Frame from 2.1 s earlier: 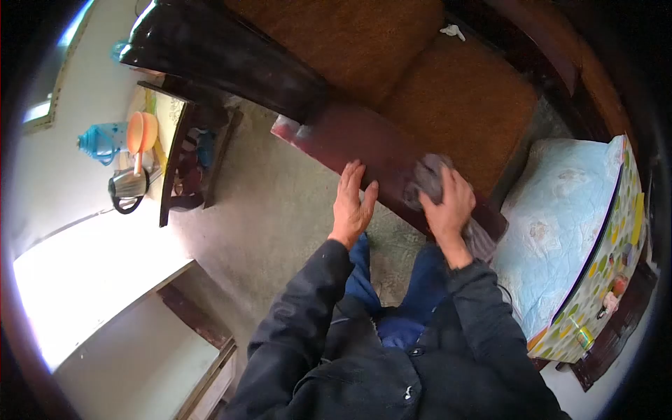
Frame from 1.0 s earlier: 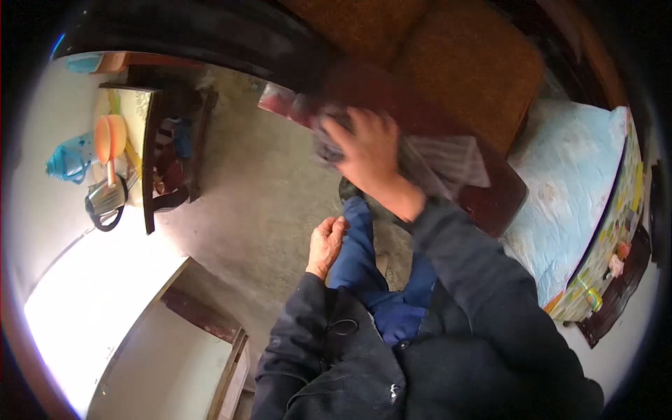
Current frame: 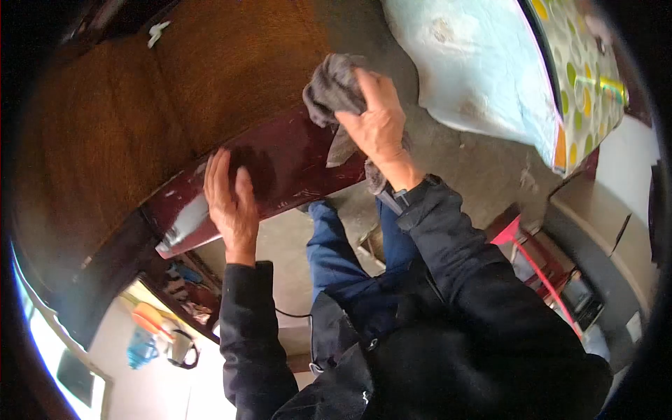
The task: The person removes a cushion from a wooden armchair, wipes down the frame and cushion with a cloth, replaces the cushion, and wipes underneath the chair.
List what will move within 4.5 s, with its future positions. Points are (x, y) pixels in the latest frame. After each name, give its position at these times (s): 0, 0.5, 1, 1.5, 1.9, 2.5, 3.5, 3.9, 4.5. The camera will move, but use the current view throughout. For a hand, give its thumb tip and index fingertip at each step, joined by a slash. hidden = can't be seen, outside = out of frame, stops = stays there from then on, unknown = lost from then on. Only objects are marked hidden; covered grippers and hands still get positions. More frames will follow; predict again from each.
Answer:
grey-brown cloth: (336, 94) (373, 150) (365, 93) (348, 105) (356, 103) (308, 67) (185, 38) (237, 4) (310, 6)
brown folding seat-and-back cushion: (168, 100) (168, 100) (168, 100) (168, 100) (168, 100) (168, 100) (168, 100) (168, 100) (153, 90)
crumpled white tissue: (158, 34) (158, 34) (158, 34) (158, 34) (158, 34) (158, 34) (152, 34) outside hidden
left hand: (244, 169)/(232, 150) (316, 109)/(303, 103) (324, 102)/(305, 97) (322, 103)/(302, 97) (320, 106)/(301, 93) (312, 97)/(290, 87) (277, 90)/(255, 94) (286, 74)/(269, 81) (81, 227)/(93, 248)
right hand: (340, 109)/(358, 70) (369, 148)/(367, 147) (377, 109)/(373, 98) (359, 91)/(366, 87) (365, 95)/(365, 94) (319, 65)/(315, 53) (165, 40)/(156, 35) outside outside

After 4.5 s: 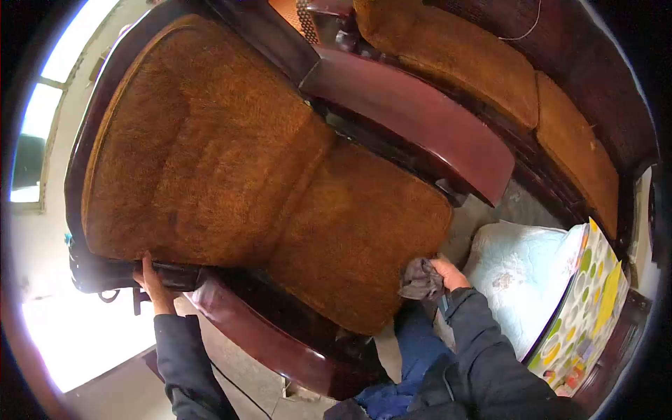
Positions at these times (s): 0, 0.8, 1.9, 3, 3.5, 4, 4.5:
grey-brown cloth: (421, 279) (415, 332) (500, 140) (320, 148) (284, 212) (295, 188) (264, 250)
brown folding seat-and-back cushion: (286, 199) (289, 223) (485, 87) stops
crumpled white tissue: hidden hidden hidden hidden (282, 207) (306, 170) (264, 230)
left hand: (150, 250)/(143, 251) (196, 354)/(183, 342) (249, 247)/(220, 225) (215, 284)/(200, 275) stops
right hand: (428, 261)/(424, 256) (435, 309)/(427, 297) (523, 129)/(513, 122) (319, 142)/(327, 134) (271, 226)/(274, 217) (290, 181)/(294, 170) (257, 248)/(256, 238)

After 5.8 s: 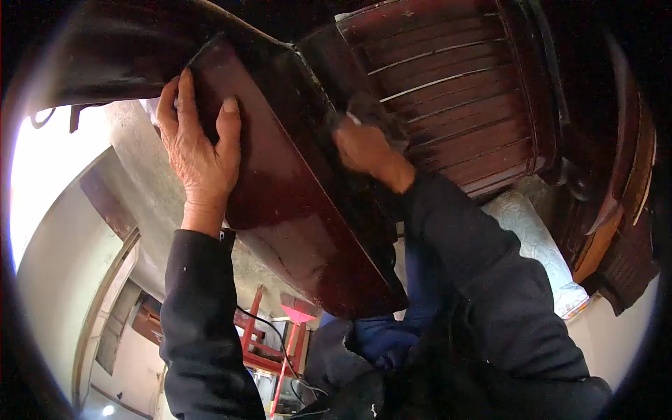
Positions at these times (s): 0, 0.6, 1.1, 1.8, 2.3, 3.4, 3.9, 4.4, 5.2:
grey-brown cloth: (373, 121) (331, 80) (401, 170) (377, 118) (295, 45) outside (294, 47) (379, 26) (518, 6)
crumpled white tissue: (353, 119) (326, 58) (333, 74) (341, 95) hidden (251, 5) (321, 15) (364, 28) (537, 6)
left hand: (234, 97)/(191, 68) (230, 97)/(192, 69) (239, 98)/(196, 70) (233, 98)/(193, 69) (230, 103)/(183, 69) (216, 111)/(166, 79) (222, 112)/(177, 77) (225, 108)/(189, 75) (220, 113)/(191, 81)
right hand: (342, 141)/(339, 131) (295, 80)/(293, 63) (372, 186)/(365, 176) (326, 115)/(322, 106) (277, 47)/(279, 43) (245, 42)/(227, 19) (296, 65)/(287, 32) (360, 57)/(343, 37) (506, 4)/outside

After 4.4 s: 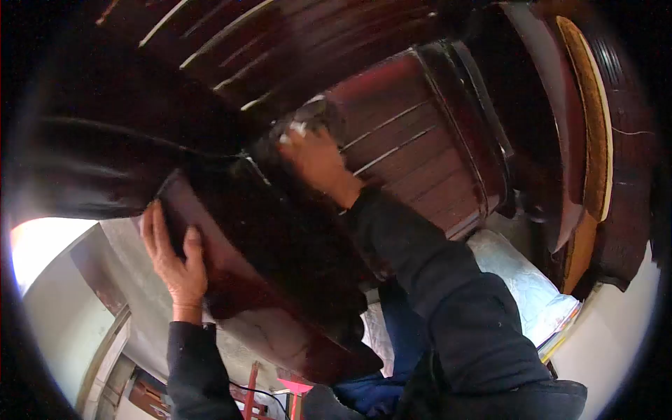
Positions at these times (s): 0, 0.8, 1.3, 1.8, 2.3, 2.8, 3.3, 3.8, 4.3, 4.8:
grey-brown cloth: (310, 124) (440, 56) (480, 126) (449, 49) (459, 71) (490, 132) (463, 72) (492, 132) (512, 220) (494, 202)
crumpled white tissue: (297, 129) (458, 47) (495, 123) (481, 46) (490, 80) (518, 140) (481, 68) (508, 131) hidden hidden
right hand: (298, 156)/(280, 142) (428, 59)/(442, 42) (476, 136)/(483, 118) (457, 59)/(466, 41) (466, 94)/(477, 79) (497, 155)/(507, 139) (453, 70)/(465, 52) (497, 138)/(499, 127) (529, 228)/(535, 220) (519, 201)/(526, 203)

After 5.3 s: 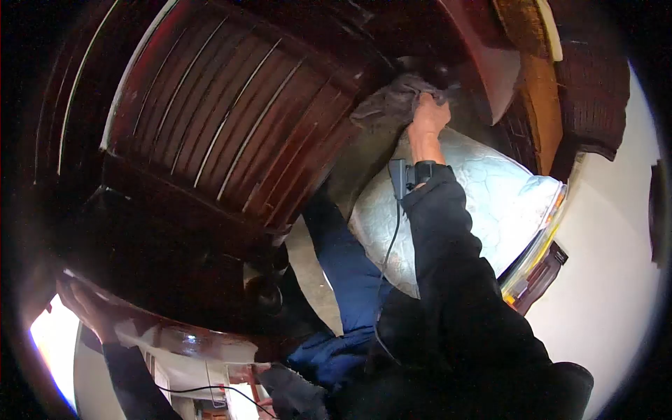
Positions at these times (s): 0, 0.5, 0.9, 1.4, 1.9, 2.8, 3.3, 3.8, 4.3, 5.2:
grey-brown cloth: (397, 103) (335, 104) (288, 268) (207, 217) outside hidden hidden hidden hidden hidden
left hand: (78, 282)/(61, 272) (78, 281)/(64, 272) (75, 282)/(60, 277) (75, 284)/(56, 278) (74, 283)/(54, 275) (74, 282)/(56, 276) (75, 289)/(54, 283) (76, 290)/(54, 285) (72, 295)/(50, 290) (68, 306)/(51, 302)
right hand: (425, 86)/(435, 83) (275, 138)/(269, 117) (292, 264)/(295, 253) (211, 246)/(206, 231) outside unknown

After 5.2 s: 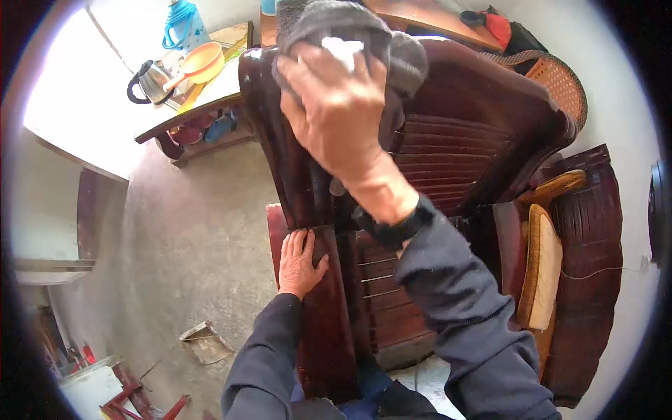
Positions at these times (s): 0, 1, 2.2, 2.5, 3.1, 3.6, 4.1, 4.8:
grey-brown cloth: (352, 47) (299, 189) (293, 281) (292, 256) (282, 244) (333, 339) (342, 408) (437, 383)
crumpled white tissue: (342, 50) hidden (337, 270) (341, 265) (347, 256) (342, 258) stops
left hand: (328, 254)/(315, 229) (317, 260)/(309, 240) (295, 294)/(284, 272) (278, 222)/(272, 209) (276, 210)/(269, 202) (342, 353)/(340, 338) outside/(341, 413) (447, 371)/(442, 362)
right hand: (296, 82)/(289, 64) (289, 204)/(285, 186) (332, 287)/(339, 273) (332, 281)/(349, 265) (336, 275)/(349, 264) (356, 287)/(358, 275) (391, 373)/(387, 370) (447, 394)/(445, 363)

